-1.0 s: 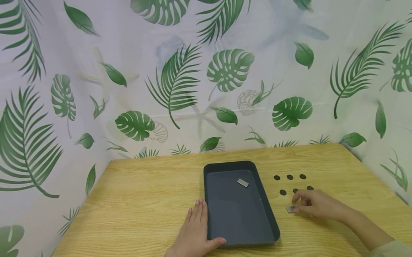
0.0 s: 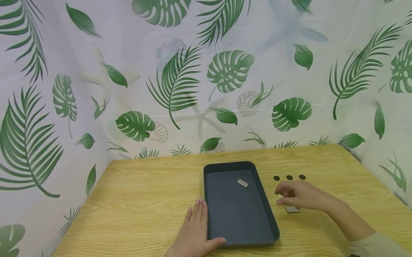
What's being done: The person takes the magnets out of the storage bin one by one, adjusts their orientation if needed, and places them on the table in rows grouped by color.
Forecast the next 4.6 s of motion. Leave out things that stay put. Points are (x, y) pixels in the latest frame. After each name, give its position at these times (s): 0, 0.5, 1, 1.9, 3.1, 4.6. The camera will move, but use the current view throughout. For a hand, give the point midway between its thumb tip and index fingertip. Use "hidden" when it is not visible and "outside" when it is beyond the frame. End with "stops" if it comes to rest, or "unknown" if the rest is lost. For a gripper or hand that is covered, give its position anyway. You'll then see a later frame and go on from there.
right hand: (277, 193) (267, 190) (255, 183) (237, 175) (247, 158) (248, 180)

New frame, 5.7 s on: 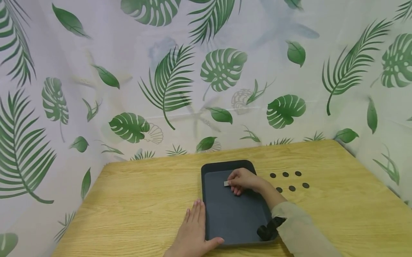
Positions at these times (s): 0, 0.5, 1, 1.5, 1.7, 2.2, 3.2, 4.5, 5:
silver rectangular magnet: (229, 183) (227, 185) (226, 186) (226, 185) (226, 186) (225, 184) (228, 169) (242, 175) (258, 180)
right hand: (233, 179) (231, 181) (230, 181) (230, 180) (230, 181) (229, 179) (232, 168) (246, 174) (261, 179)

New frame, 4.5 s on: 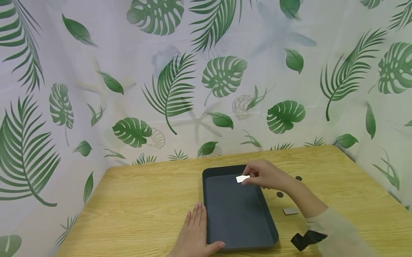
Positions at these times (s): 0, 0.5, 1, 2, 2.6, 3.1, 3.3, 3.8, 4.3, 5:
silver rectangular magnet: (243, 178) (258, 184) (281, 185) (309, 193) (312, 202) (316, 206) stops
right hand: (246, 177) (261, 182) (282, 184) (307, 190) (309, 197) (312, 200) (314, 200) stops

